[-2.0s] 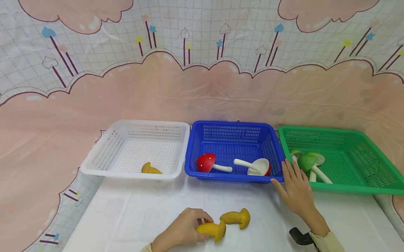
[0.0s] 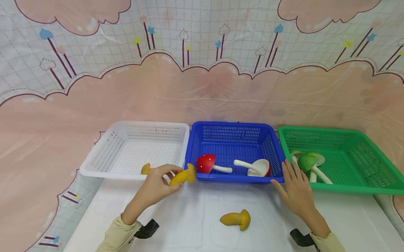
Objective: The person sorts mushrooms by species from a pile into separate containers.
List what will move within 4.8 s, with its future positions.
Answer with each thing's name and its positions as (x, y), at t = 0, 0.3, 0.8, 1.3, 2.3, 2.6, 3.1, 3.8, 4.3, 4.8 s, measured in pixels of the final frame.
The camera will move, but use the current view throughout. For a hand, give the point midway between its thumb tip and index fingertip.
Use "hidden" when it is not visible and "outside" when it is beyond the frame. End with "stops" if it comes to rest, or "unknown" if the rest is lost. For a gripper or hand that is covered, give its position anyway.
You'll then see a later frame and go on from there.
yellow toy mushroom: (184, 176) (179, 169) (170, 155) (166, 148) (165, 152) (165, 154) (165, 157) (167, 162) stops
left hand: (178, 179) (173, 171) (165, 158) (161, 152) (160, 156) (160, 158) (160, 161) (159, 160) (161, 155) (166, 155)

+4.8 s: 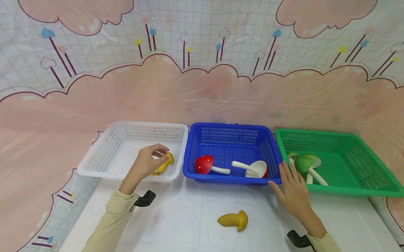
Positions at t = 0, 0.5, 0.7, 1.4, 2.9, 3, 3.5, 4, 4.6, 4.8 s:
yellow toy mushroom: (234, 220) (234, 220) (234, 220) (234, 220) (234, 220) (234, 220) (235, 219) (236, 220) (238, 214) (236, 211)
left hand: (165, 155) (173, 158) (178, 161) (195, 175) (225, 208) (226, 211) (230, 220) (231, 220) (232, 214) (230, 211)

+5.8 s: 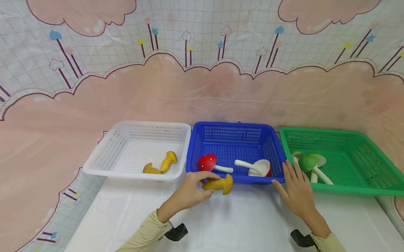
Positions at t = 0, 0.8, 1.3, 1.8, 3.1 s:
yellow toy mushroom: (218, 185) (198, 163) (183, 154) (172, 148) (156, 143)
left hand: (213, 185) (192, 165) (178, 155) (166, 149) (151, 145)

